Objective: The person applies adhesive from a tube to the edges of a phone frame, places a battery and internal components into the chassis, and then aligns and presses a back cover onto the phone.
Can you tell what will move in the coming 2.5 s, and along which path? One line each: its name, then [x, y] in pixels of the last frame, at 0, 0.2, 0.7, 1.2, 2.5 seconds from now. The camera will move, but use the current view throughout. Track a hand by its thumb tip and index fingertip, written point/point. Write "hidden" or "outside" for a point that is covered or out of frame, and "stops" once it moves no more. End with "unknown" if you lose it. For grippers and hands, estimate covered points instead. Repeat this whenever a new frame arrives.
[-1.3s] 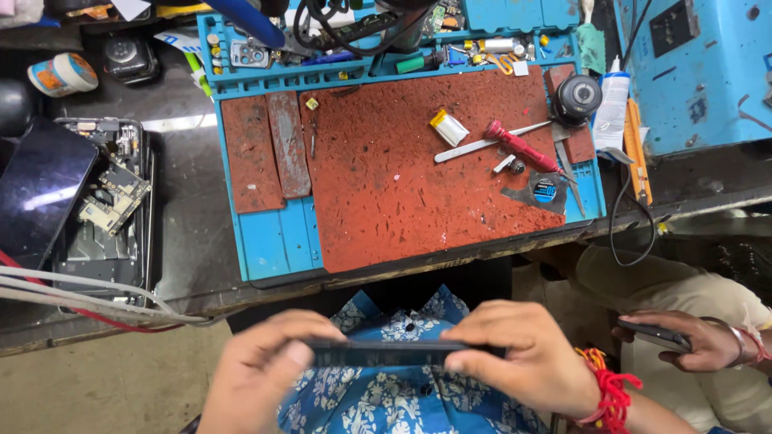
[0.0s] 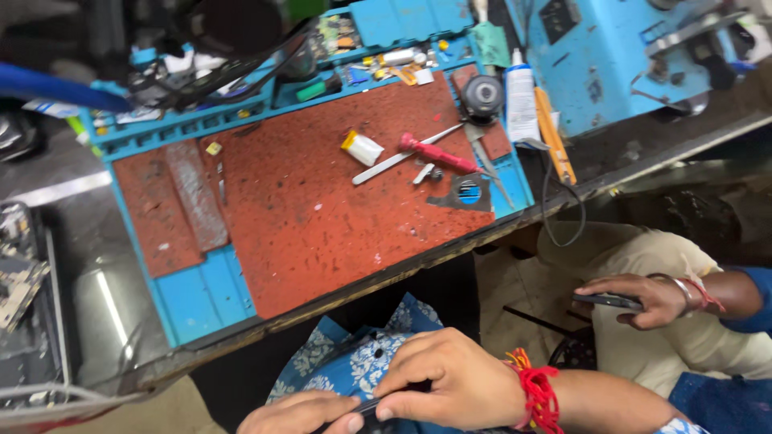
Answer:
dark smartphone: [368, 411] [379, 401] [391, 396] stops
left hand: [357, 418]/[351, 404] [342, 417]/[339, 401] [379, 412]/[378, 389] [383, 413]/[381, 393] [350, 399]/[363, 372]
right hand: [388, 411]/[386, 397] [416, 396]/[407, 377] [415, 396]/[411, 384] [402, 404]/[397, 393] [432, 370]/[413, 351]

